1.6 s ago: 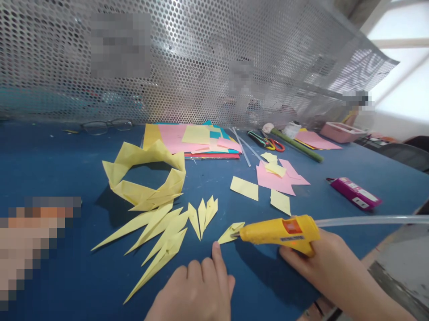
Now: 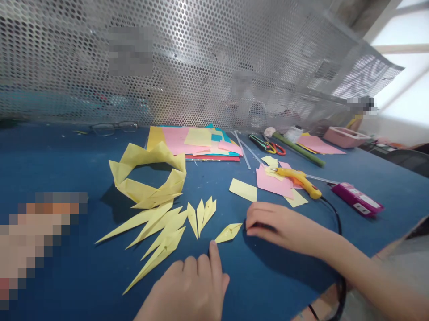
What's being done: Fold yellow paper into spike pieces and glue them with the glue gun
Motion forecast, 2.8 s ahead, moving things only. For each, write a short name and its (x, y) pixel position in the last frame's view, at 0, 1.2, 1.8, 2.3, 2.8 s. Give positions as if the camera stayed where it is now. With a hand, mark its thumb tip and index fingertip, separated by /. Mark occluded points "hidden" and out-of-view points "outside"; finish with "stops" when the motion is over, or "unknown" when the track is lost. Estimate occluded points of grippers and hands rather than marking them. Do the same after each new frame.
small folded yellow paper spike: (229, 233) (225, 225) stops
right hand: (248, 231)/(252, 233) (228, 232)/(230, 226) (228, 227)/(227, 230) (229, 226)/(228, 232) (231, 226)/(229, 233)

